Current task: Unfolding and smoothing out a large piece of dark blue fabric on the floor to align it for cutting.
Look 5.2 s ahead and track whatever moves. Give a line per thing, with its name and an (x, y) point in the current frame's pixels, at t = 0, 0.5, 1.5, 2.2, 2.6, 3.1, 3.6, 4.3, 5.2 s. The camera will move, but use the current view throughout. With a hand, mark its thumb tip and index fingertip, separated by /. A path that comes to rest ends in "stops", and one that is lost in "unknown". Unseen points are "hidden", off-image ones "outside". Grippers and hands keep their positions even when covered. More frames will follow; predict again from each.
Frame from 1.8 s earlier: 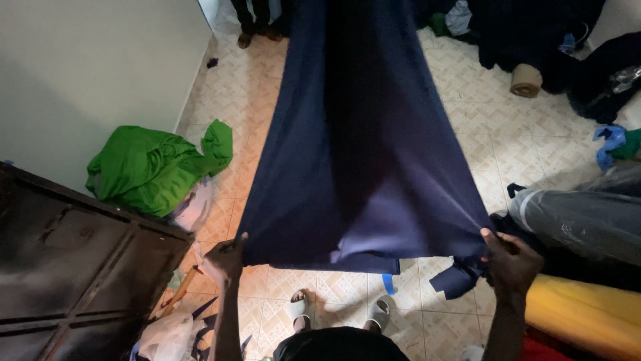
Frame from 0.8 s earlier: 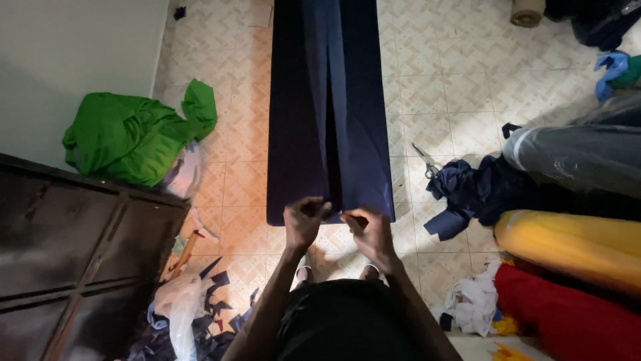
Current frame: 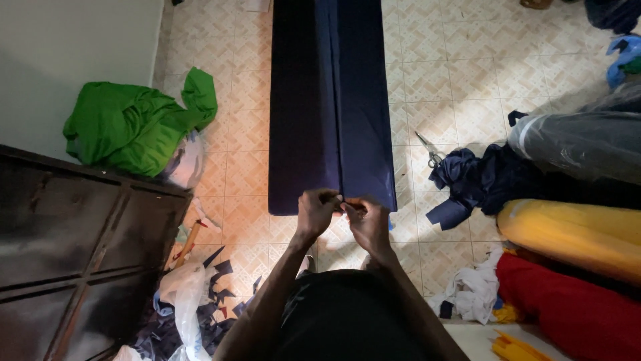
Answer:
dark blue fabric sheet: (330, 100) (330, 98) (283, 90) (231, 62) (286, 93) (329, 152) (330, 170) (326, 172) (328, 178)
left hand: (344, 201)/(344, 195) (333, 191)/(329, 196) (71, 57)/outside unknown
right hand: (343, 204)/(346, 200) (340, 210)/(339, 208) (335, 205)/(330, 212) (404, 151)/(400, 151) (430, 150)/(428, 159) (415, 182)/(416, 187) (399, 183)/(402, 189) (383, 188)/(385, 195) (400, 199)/(396, 197)

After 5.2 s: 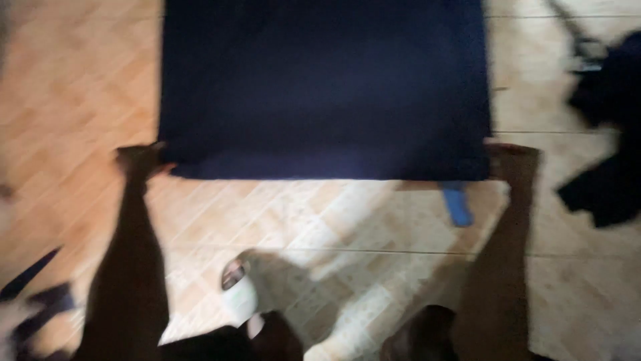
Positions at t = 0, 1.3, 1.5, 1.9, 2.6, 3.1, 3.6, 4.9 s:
dark blue fabric sheet: (325, 88) (338, 84) (335, 83) (338, 82) (335, 74) (333, 82) (331, 84) (325, 104)
left hand: (173, 159)/(158, 154) (176, 152)/(154, 139) (159, 151)/(142, 137) (179, 137)/(156, 136) (158, 182)/(149, 168) (300, 108)/(274, 102) (268, 118)/(258, 115) (173, 163)/(165, 166)
right hand: (503, 147)/(490, 145) (488, 147)/(494, 153) (488, 147)/(495, 153) (488, 147)/(494, 154) (487, 147)/(492, 154) (488, 147)/(492, 153) (486, 144)/(489, 153) (490, 165)/(494, 173)

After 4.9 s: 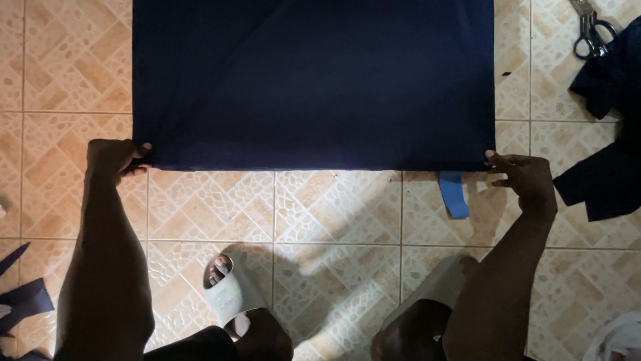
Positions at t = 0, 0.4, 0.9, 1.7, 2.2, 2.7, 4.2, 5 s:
dark blue fabric sheet: (314, 85) (315, 88) (316, 91) (318, 90) (320, 93) (333, 95) (330, 75) (330, 75)
left hand: (151, 149)/(143, 152) (149, 155)/(139, 153) (149, 144)/(133, 151) (149, 134)/(134, 136) (148, 128)/(136, 139) (152, 100)/(144, 98) (323, 99)/(313, 73) (334, 105)/(320, 76)
right hand: (486, 152)/(489, 161) (486, 159)/(487, 161) (486, 159)/(487, 160) (484, 154)/(488, 159) (485, 154)/(491, 161) (508, 126)/(514, 144) (322, 98)/(337, 68) (413, 83)/(432, 59)

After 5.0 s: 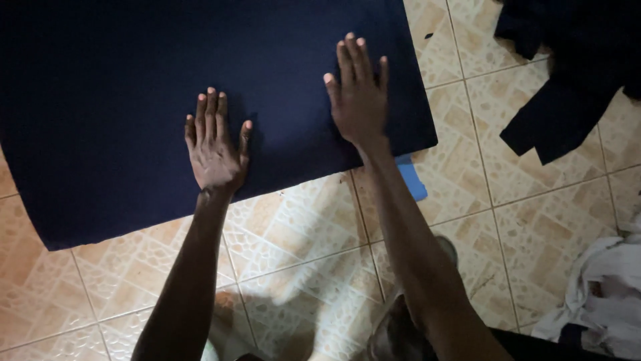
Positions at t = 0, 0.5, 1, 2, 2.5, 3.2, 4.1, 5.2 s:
dark blue fabric sheet: (210, 105) (210, 105) (210, 105) (210, 105) (210, 105) (194, 84) (200, 86) (195, 58)
left hand: (248, 123)/(222, 94) (251, 117)/(224, 90) (255, 112)/(225, 84) (249, 118)/(222, 94) (272, 120)/(239, 88) (277, 122)/(246, 87) stops

